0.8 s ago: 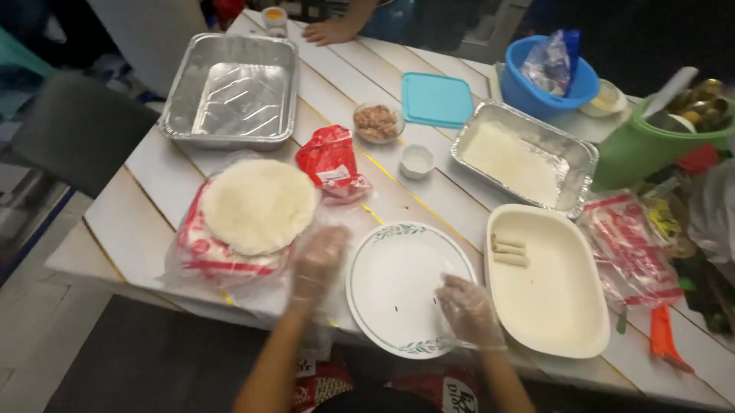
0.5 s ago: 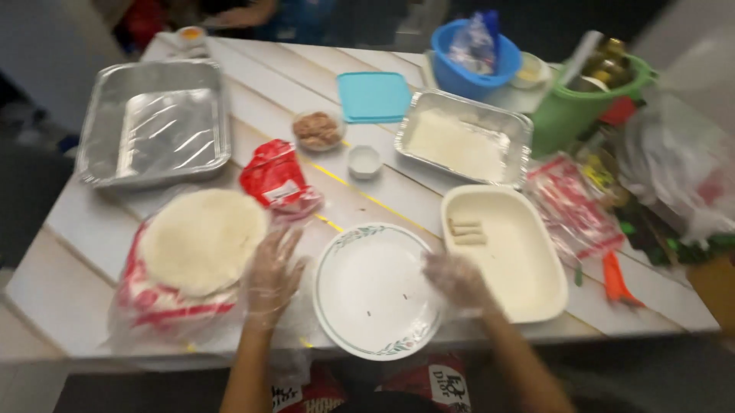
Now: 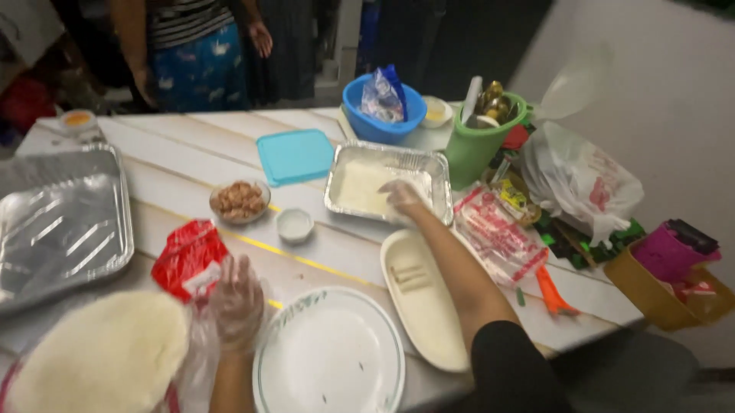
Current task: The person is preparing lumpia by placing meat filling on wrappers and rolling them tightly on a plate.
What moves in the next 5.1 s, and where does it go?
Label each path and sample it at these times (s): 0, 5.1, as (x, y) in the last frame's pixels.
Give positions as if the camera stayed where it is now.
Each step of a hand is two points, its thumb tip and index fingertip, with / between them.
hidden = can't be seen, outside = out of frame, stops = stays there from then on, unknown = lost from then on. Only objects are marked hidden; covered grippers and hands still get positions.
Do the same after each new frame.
thin translucent lumpia wrapper: (373, 187) (391, 179)
right hand: (391, 196)/(381, 192) (354, 186)/(357, 184)

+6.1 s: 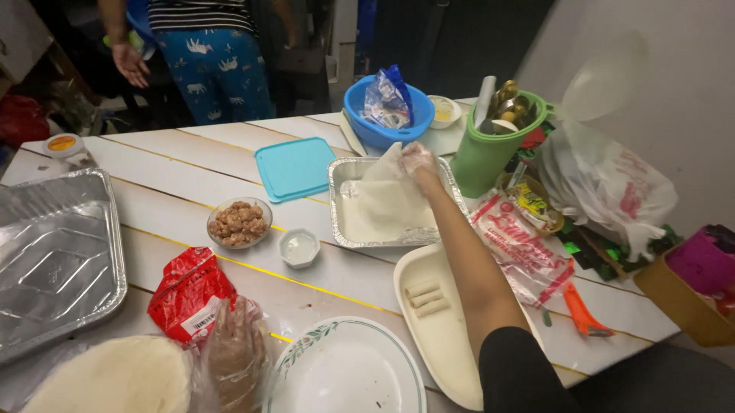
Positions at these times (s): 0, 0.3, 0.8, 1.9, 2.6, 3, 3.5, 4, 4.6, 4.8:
thin translucent lumpia wrapper: (390, 186) (387, 202) (350, 336) outside outside outside outside outside outside outside
left hand: (241, 392)/(217, 369) (286, 341)/(266, 314) (309, 369)/(312, 343) outside/(304, 396) outside/(279, 401) outside outside outside outside outside
right hand: (401, 163)/(402, 154) (404, 192)/(404, 179) (369, 327)/(369, 318) (410, 228)/(412, 215) (345, 378)/(343, 363) outside outside outside (364, 408)/outside (375, 386)/(374, 385)

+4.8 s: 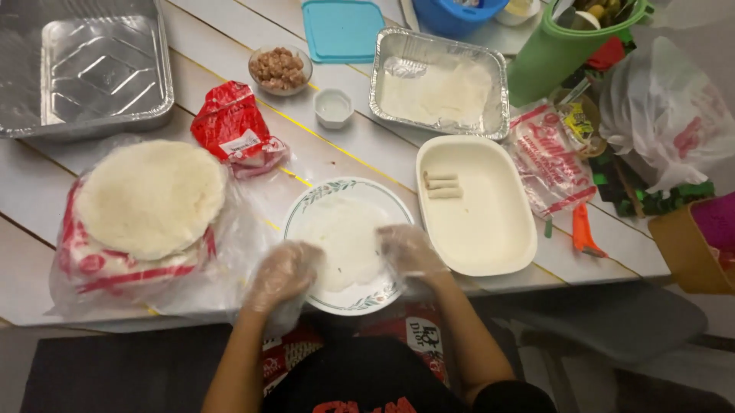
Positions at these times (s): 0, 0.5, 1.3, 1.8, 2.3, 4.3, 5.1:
small portion of pink meat filling: hidden hidden hidden hidden hidden (296, 59) (346, 158)
left hand: (312, 269)/(312, 256) (303, 224)/(297, 225) (299, 214)/(299, 197) (311, 200)/(315, 182) (308, 186)/(309, 183) (322, 192)/(317, 193) (309, 193)/(311, 186)
right hand: (387, 234)/(386, 234) (357, 215)/(362, 208) (375, 206)/(384, 187) (374, 189)/(377, 169) (302, 94)/(304, 65) (300, 78)/(304, 64) (338, 162)/(344, 150)

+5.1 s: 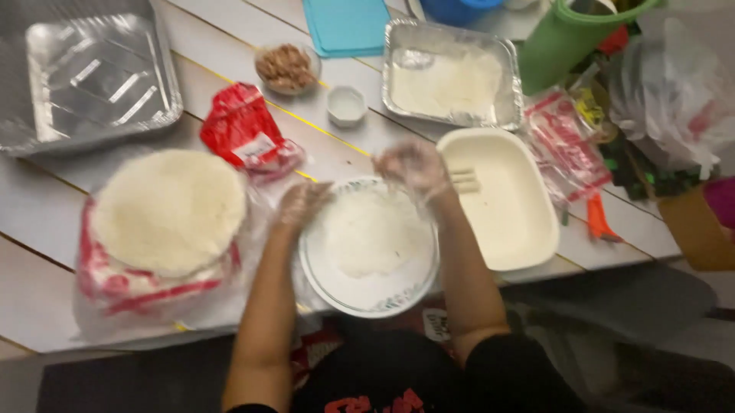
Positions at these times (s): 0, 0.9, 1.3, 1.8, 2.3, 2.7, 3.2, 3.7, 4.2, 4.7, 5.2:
small portion of pink meat filling: (381, 164) (381, 250) (379, 256) (377, 252) (380, 257) (376, 259) (377, 253) (375, 258) stops
left hand: (331, 196)/(331, 189) (342, 276)/(343, 264) (369, 266)/(368, 253) (376, 260)/(371, 251) (377, 260)/(371, 255) (371, 261)/(367, 253) (375, 261)/(373, 253) (367, 266)/(365, 263) (364, 264)/(365, 254) (377, 268)/(381, 265) (382, 263)/(380, 255)
right hand: (373, 169)/(378, 156) (381, 262)/(373, 243) (387, 266)/(378, 249) (376, 262)/(374, 248) (386, 264)/(381, 256) (384, 267)/(378, 254) (385, 260)/(380, 251) (389, 261)/(381, 259) (401, 260)/(392, 237) (387, 263)/(380, 253) (387, 269)/(379, 250)

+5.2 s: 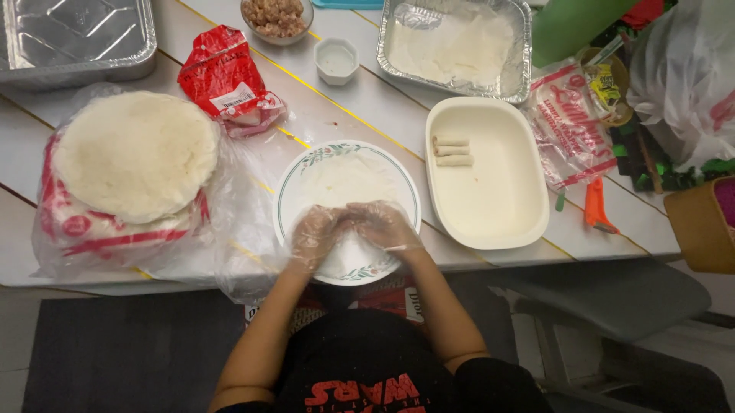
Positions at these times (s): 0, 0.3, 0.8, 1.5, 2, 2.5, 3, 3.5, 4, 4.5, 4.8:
left hand: (353, 225)/(353, 217) (356, 226)/(356, 218) (348, 226)/(350, 220) (347, 225)/(350, 216) (344, 226)/(349, 222) (339, 226)/(340, 212) (342, 229)/(345, 225) (353, 225)/(355, 219) (354, 223)/(352, 218) (335, 229)/(337, 224) (348, 225)/(347, 221)
right hand: (356, 231)/(349, 210) (353, 226)/(349, 207) (361, 222)/(360, 214) (372, 218)/(364, 206) (365, 218)/(364, 209) (363, 228)/(361, 212) (364, 216)/(358, 209) (363, 221)/(360, 221) (364, 221)/(361, 210) (363, 216)/(365, 205) (353, 227)/(350, 220)

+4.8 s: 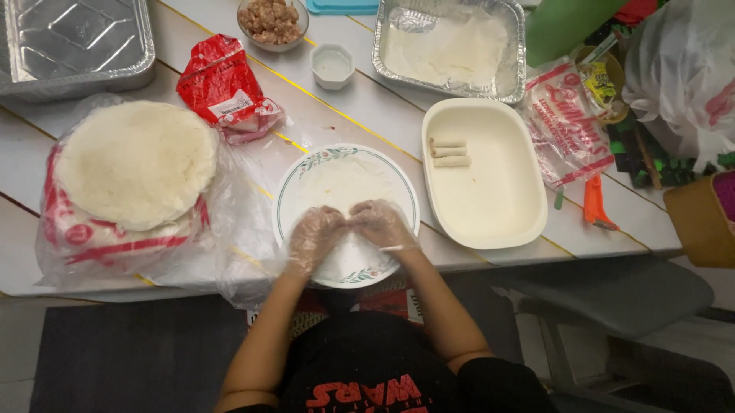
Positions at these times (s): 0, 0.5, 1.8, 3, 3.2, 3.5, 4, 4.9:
left hand: (346, 228)/(345, 224) (345, 227)/(343, 224) (342, 227)/(343, 224) (332, 231)/(338, 226) (330, 232)/(334, 227) (344, 233)/(347, 228) (347, 228)/(346, 214) (298, 217)/(291, 200)
right hand: (351, 230)/(348, 223) (356, 227)/(353, 220) (361, 225)/(358, 221) (364, 224)/(359, 217) (369, 218)/(363, 211) (385, 224)/(371, 218) (362, 224)/(353, 221) (324, 244)/(318, 235)

